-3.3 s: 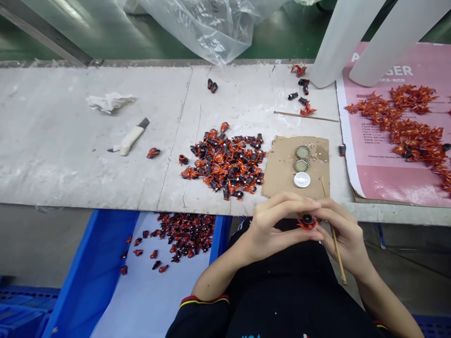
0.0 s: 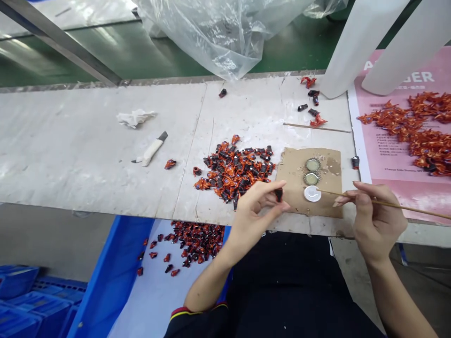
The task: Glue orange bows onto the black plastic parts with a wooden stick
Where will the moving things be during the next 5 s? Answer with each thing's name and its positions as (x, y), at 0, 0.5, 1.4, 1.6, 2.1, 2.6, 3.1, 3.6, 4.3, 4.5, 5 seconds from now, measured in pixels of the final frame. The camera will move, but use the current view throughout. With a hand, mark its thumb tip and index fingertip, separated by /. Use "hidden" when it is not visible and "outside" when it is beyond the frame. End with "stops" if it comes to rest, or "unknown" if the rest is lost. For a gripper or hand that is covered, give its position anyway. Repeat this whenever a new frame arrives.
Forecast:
wooden glue stick: (384, 203) (374, 199) (357, 203) (357, 203) (358, 205) (403, 184) (433, 170) (441, 138) (401, 144) stops
black plastic part: (278, 193) (303, 207) stops
left hand: (288, 205)/(287, 186) (313, 218)/(313, 200) stops
right hand: (355, 195)/(352, 183) (361, 194)/(358, 192) (342, 199)/(339, 198) (341, 200)/(338, 199) (338, 202)/(336, 202) outside (422, 160)/(414, 158) (407, 141)/(402, 138) (388, 139)/(387, 139) (392, 141)/(388, 139) (391, 137)/(388, 140)

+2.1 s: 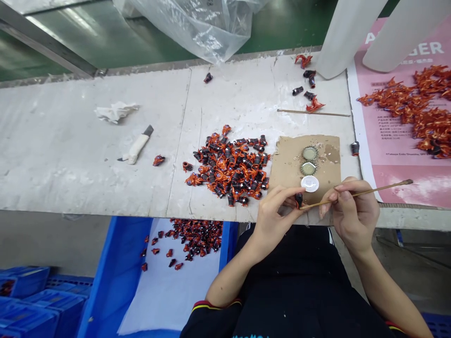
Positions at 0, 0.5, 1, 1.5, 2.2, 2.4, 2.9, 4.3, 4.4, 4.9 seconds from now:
wooden glue stick: (357, 194) (405, 170) (437, 153) (447, 118) (403, 127) (402, 128) (401, 126) (334, 232) stops
black plastic part: (299, 199) (300, 199) (303, 200) (303, 202) (303, 205) (303, 204) (302, 204) (315, 215) (316, 216) (318, 222)
left hand: (310, 208)/(309, 192) (307, 206)/(307, 191) (307, 206)/(307, 192) (307, 206)/(307, 191) (309, 207)/(307, 192) (308, 207)/(307, 192) (309, 207)/(308, 192) (314, 218)/(328, 200) (315, 219)/(326, 202) (316, 220)/(321, 218)
right hand: (336, 192)/(334, 192) outside (425, 143)/(417, 142) (410, 123)/(405, 120) (389, 122)/(388, 122) (394, 123)/(390, 122) (393, 119)/(390, 122) (312, 212)/(313, 217) stops

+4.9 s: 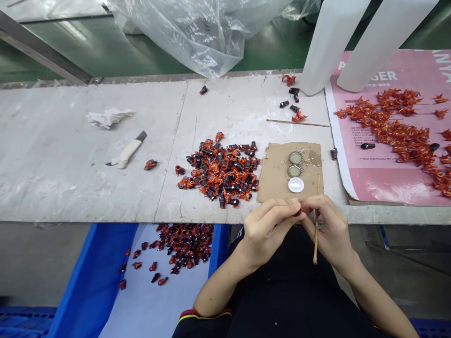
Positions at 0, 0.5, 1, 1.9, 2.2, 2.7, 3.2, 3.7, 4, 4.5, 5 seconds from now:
wooden glue stick: (316, 223) (320, 229) (326, 237) (321, 218) (335, 209) (343, 213) (336, 207) (334, 193) (333, 194) (341, 183) (341, 181)
black plastic part: (297, 212) (293, 214) (296, 233) (249, 183) hidden hidden hidden hidden hidden hidden hidden
orange bow: (300, 215) (299, 215) (300, 239) (247, 188) hidden hidden hidden hidden hidden hidden hidden
black plastic part: (295, 109) (295, 109) (295, 109) (295, 109) (295, 109) (295, 113) (297, 120) (295, 93) stops
black plastic part: (284, 104) (284, 104) (284, 104) (284, 104) (284, 104) (284, 104) (284, 104) (282, 104) (288, 101) (336, 168) (329, 162)
left hand: (300, 216)/(303, 212) (306, 226)/(296, 212) (309, 258)/(293, 233) (249, 187)/(248, 176) (248, 133)/(255, 127) (299, 104)/(306, 103) (300, 114)/(311, 109) (282, 109)/(286, 107) (285, 104)/(291, 106) (349, 166)/(338, 166) (330, 156)/(334, 156)
right hand: (298, 210)/(300, 214) (298, 218)/(288, 209) (307, 240)/(294, 238) (298, 211)/(293, 202) (314, 202)/(310, 194) (323, 206)/(316, 199) (317, 200)/(310, 194) (317, 188)/(312, 180) (316, 188)/(310, 181) (318, 173)/(322, 170) (317, 172)/(323, 164)

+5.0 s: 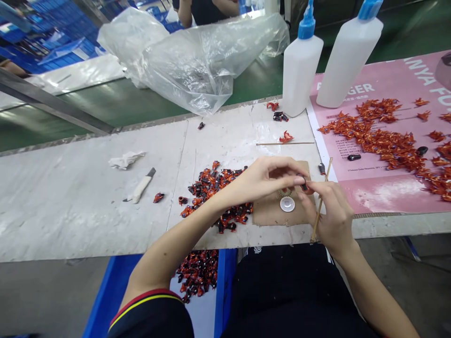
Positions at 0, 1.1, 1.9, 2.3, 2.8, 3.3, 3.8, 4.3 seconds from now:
wooden glue stick: (321, 201) (318, 198) (318, 199) (317, 198) (317, 197) (331, 195) (341, 199) (348, 202)
black plastic part: (304, 186) (289, 107) hidden hidden hidden (268, 117) stops
black plastic part: (278, 115) hidden (306, 134) (268, 127) stops
black plastic part: (285, 118) (285, 118) (285, 118) (285, 118) (281, 111) (316, 176) (325, 183) (323, 185)
left hand: (305, 181)/(309, 180) (284, 103)/(290, 102) (299, 133)/(304, 127) (268, 116)/(279, 116) (282, 111)/(284, 111) (315, 180)/(318, 172) (326, 189)/(326, 175) (323, 186)/(327, 176)
right hand: (301, 193)/(302, 187) (304, 192)/(298, 185) (303, 192)/(297, 186) (303, 192)/(295, 186) (304, 191)/(297, 186) (313, 187)/(319, 174) (320, 189)/(327, 185) (321, 189)/(330, 190)

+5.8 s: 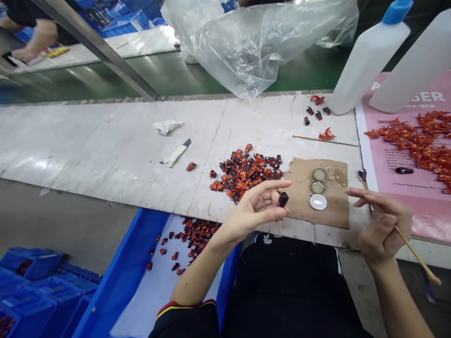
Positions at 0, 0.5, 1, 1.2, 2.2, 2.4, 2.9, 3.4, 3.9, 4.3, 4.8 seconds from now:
wooden glue stick: (398, 230) (377, 221) (380, 206) (385, 205) (354, 209) (354, 208) (355, 211) outside outside (444, 171) (450, 180)
black plastic part: (283, 200) (281, 213) (299, 211) (304, 210) (304, 211) (304, 210) (304, 209) (304, 209) (279, 175) (275, 169) (273, 204)
left hand: (291, 210)/(289, 188) (292, 224)/(289, 208) (314, 223)/(306, 207) (320, 224)/(311, 208) (317, 224)/(312, 208) (317, 224)/(311, 208) (317, 224)/(310, 207) (314, 220)/(308, 207) (278, 181)/(278, 170) (272, 174)/(277, 163) (275, 206)/(276, 194)
right hand: (384, 216)/(361, 197) (343, 206)/(343, 198) (375, 196)/(372, 194) (380, 194)/(375, 195) (348, 199)/(345, 200) (349, 199)/(345, 200) (347, 202)/(344, 202) outside (438, 170)/(438, 164) (429, 167)/(427, 165) (443, 169)/(440, 162)

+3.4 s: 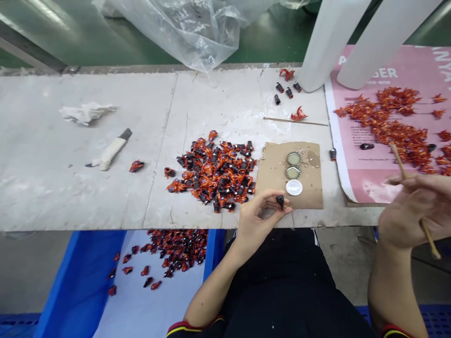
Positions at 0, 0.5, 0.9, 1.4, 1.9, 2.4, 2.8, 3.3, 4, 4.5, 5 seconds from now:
wooden glue stick: (416, 202) (413, 153) (397, 145) (401, 153) (399, 161) (408, 162) (393, 166) (398, 199) (333, 251) (328, 254) (325, 248)
black plastic part: (280, 202) (245, 166) (242, 159) (242, 200) (249, 210) (254, 211) (254, 211) (272, 206) (286, 212) (296, 217) (295, 218)
orange bow: hidden hidden hidden hidden (379, 147) (379, 157) (375, 158) (384, 166) (340, 196) (298, 224) (296, 222)
left hand: (293, 209)/(285, 196) (251, 173)/(250, 159) (244, 165)/(247, 152) (249, 202)/(248, 190) (254, 211)/(254, 200) (258, 212)/(256, 201) (259, 212)/(257, 200) (277, 210)/(279, 198) (296, 227)/(316, 218) (305, 232)/(308, 214) (303, 229)/(307, 216)
right hand: (428, 190)/(413, 175) (393, 145)/(392, 139) (387, 142)/(385, 141) (397, 143)/(394, 137) (384, 150)/(378, 143) (391, 157)/(386, 149) (370, 163)/(385, 162) (374, 177)/(375, 178) (299, 220)/(301, 229) (297, 221)/(300, 231) (296, 220)/(298, 227)

